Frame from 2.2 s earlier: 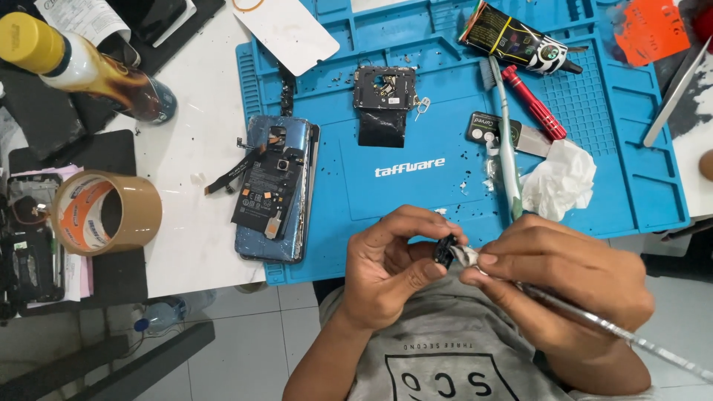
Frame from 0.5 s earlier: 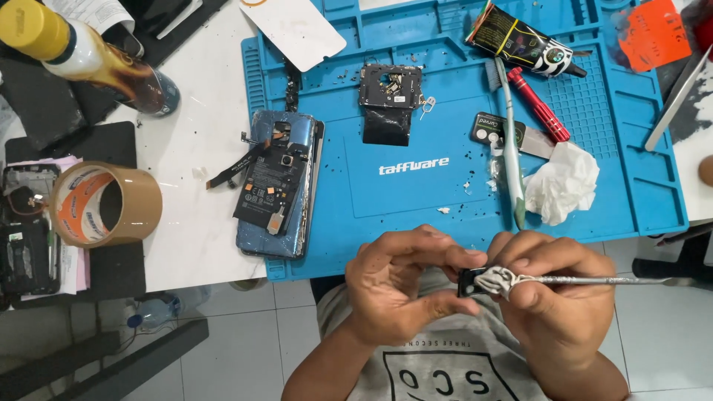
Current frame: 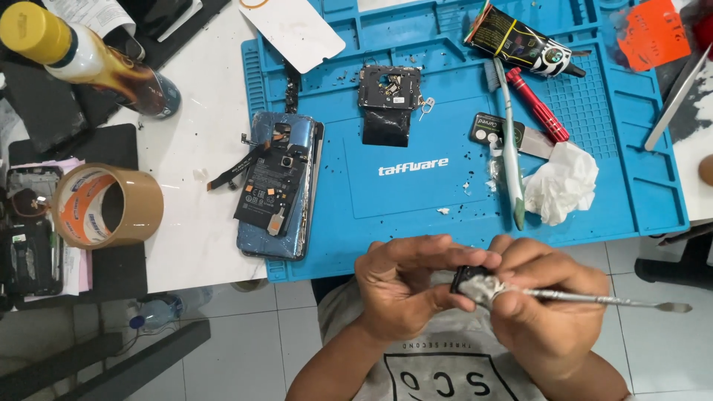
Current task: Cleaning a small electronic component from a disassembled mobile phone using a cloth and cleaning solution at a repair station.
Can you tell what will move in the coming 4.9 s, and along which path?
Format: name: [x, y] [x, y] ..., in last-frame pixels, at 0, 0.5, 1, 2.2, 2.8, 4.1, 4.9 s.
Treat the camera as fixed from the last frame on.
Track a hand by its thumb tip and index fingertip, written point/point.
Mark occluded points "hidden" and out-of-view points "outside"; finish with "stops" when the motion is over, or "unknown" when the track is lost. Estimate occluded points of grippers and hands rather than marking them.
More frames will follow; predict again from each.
small black camera lens cover: [467, 280] [462, 280] [455, 279] [445, 252] [447, 257] [438, 249] [438, 243]
thin metal spatula tool: [585, 299] [586, 305] [585, 294] [623, 317] [582, 312] [584, 284] [578, 285]
stained grey cloth scrap: [481, 290] [479, 289] [483, 275] [523, 282] [467, 255] [459, 244] [457, 239]
left hand: [467, 311]/[447, 244] [462, 307]/[439, 232] [456, 306]/[435, 229] [457, 269]/[429, 224] [455, 265]/[445, 237] [437, 241]/[442, 226] [444, 243]/[440, 220]
right hand: [504, 305]/[510, 284] [503, 291]/[511, 280] [499, 290]/[506, 278] [534, 297]/[547, 279] [464, 271]/[487, 257] [456, 259]/[473, 249] [452, 252]/[474, 244]

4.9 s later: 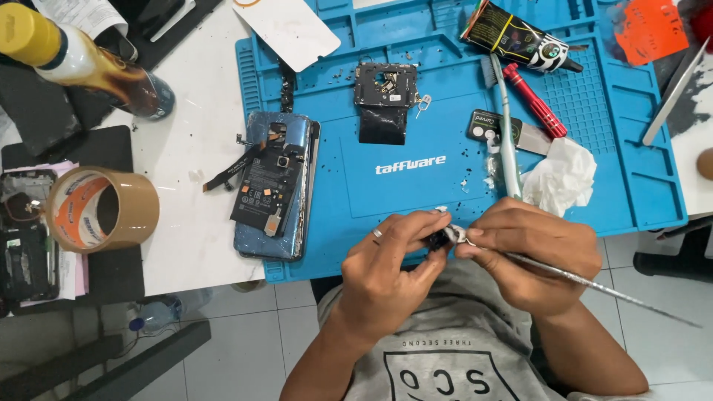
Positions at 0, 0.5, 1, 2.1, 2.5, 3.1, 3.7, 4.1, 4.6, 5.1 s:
small black camera lens cover: [438, 239] [446, 253] [455, 266] [403, 215] [449, 219] [467, 250] [475, 270] [480, 284] [451, 265] hidden
thin metal spatula tool: [579, 280] [624, 245] [597, 257] [588, 86] stops
stained grey cloth scrap: [457, 235] [525, 236] [505, 250] [607, 159] stops
crumpled white tissue: [558, 176] [558, 176] [558, 176] [558, 176] [580, 234] [494, 260] [506, 307] [504, 266] [542, 242] [476, 246]
left hand: [443, 240]/[439, 216] [466, 272]/[428, 224] [475, 277]/[446, 241] [404, 221]/[422, 200] [432, 228]/[457, 190] [458, 247]/[482, 213] [472, 301]/[476, 266] [469, 295]/[484, 256] [432, 272]/[465, 248] [448, 275]/[460, 246]
right hand: [452, 249]/[474, 240] [542, 246]/[543, 227] [523, 257]/[524, 241] [594, 176]/[609, 136] [556, 251]/[588, 225] [514, 217]/[474, 230] [472, 303]/[464, 282] [497, 279]/[455, 257] [536, 242]/[557, 220] [479, 281]/[445, 268]

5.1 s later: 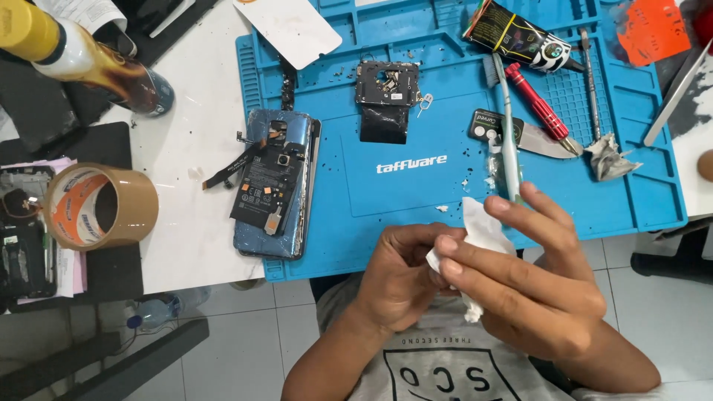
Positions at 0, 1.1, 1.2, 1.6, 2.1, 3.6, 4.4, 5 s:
small black camera lens cover: hidden [461, 277] [463, 274] [464, 279] [473, 266] [440, 256] [457, 258] [456, 265]
crumpled white tissue: [477, 245] [542, 269] [534, 284] [513, 279] [531, 288] [510, 236] [499, 262] [522, 280]
left hand: [448, 273]/[459, 244] [447, 301]/[466, 251] [452, 301]/[467, 250] [456, 302]/[469, 252] [458, 277]/[475, 257] [429, 264]/[442, 238] [459, 277]/[456, 243] [456, 284]/[459, 248]
right hand: [479, 279]/[444, 267] [521, 281]/[539, 260] [509, 293]/[526, 279] [491, 295]/[504, 286] [488, 273]/[503, 264] [504, 259]/[536, 229] [482, 267]/[494, 247] [508, 275]/[502, 267]

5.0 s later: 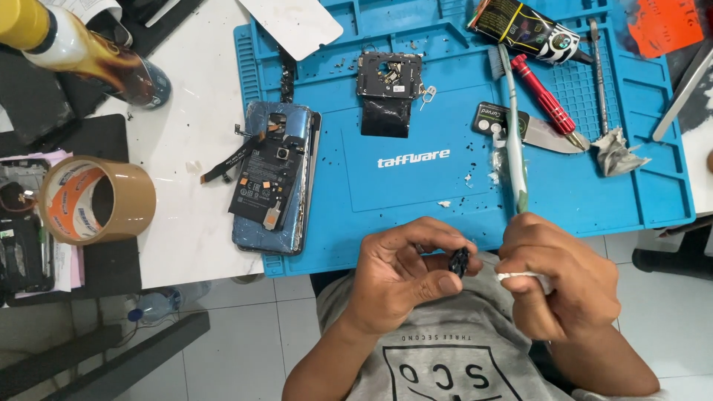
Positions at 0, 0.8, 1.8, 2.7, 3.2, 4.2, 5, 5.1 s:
small black camera lens cover: [458, 263] [458, 264] [464, 266] [480, 314] [493, 318] [493, 314] [498, 293] [498, 287]
crumpled white tissue: [526, 278] [524, 268] [474, 270] [495, 314] [533, 305] [523, 315] [525, 265] [532, 263]
left hand: [458, 283]/[461, 246] [460, 281]/[459, 247] [461, 283]/[464, 246] [487, 331]/[470, 287] [497, 337]/[485, 302] [495, 343]/[484, 291] [492, 303]/[492, 277] [501, 306]/[493, 270]
right hand: [511, 273]/[506, 265] [493, 272]/[483, 250] [476, 278]/[487, 269] [498, 317]/[494, 302] [521, 321]/[507, 317] [505, 322]/[518, 304] [526, 274]/[509, 286] [530, 273]/[511, 267]

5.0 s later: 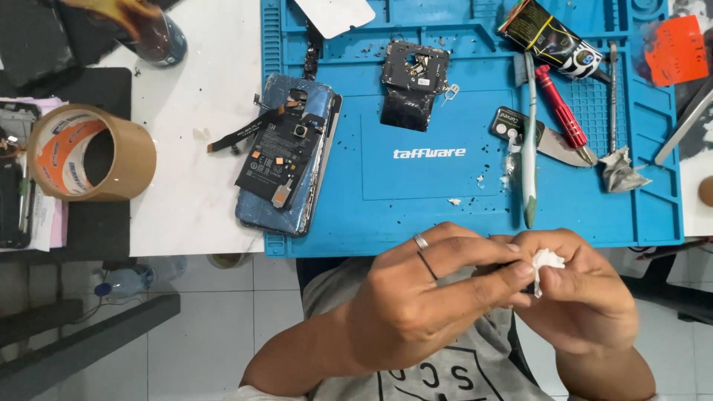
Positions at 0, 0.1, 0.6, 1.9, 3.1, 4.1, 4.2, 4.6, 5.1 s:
small black camera lens cover: [528, 285] [529, 279] [522, 285] [477, 275] [559, 265] hidden hidden hidden hidden
crumpled white tissue: [546, 264] [553, 263] [546, 292] [576, 303] [544, 242] [510, 261] [506, 253] [504, 240] [492, 232]
left hand: [518, 296]/[528, 268] [527, 299]/[528, 261] [521, 319]/[515, 267] [446, 279]/[489, 242] [541, 286]/[565, 269] unknown
right hand: [548, 272]/[526, 283] [552, 272]/[530, 265] [520, 288]/[539, 275] [585, 294]/[557, 301] [555, 242]/[532, 253] [519, 246]/[498, 254] [517, 238]/[496, 248] [514, 227]/[496, 235] [504, 225]/[489, 228]

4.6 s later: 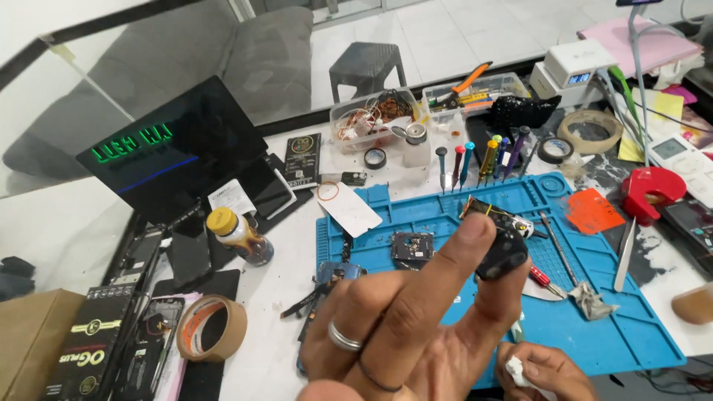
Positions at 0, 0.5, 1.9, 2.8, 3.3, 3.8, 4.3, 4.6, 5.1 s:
small black camera lens cover: [501, 254] [510, 280] [475, 320] [480, 353] [472, 348] [476, 362] [475, 353] [503, 381] [510, 391]
crumpled white tissue: [519, 373] [514, 370] [549, 376] [514, 373] [483, 361] [482, 363] [513, 366] [538, 369] [530, 375]
left hand: [510, 261]/[471, 225] [530, 283]/[425, 302] [455, 322]/[473, 293] [470, 362]/[480, 335] [472, 364]/[474, 335] [474, 385]/[474, 348] [485, 380]/[472, 339] outside/[491, 357] outside/[511, 377]
right hand: [523, 359]/[511, 369] [522, 361]/[510, 365] [548, 377]/[546, 352] [516, 364]/[510, 362] [491, 356]/[485, 356] [478, 369]/[483, 360] [492, 379]/[487, 365] [526, 398]/[526, 391] [519, 397]/[521, 392]

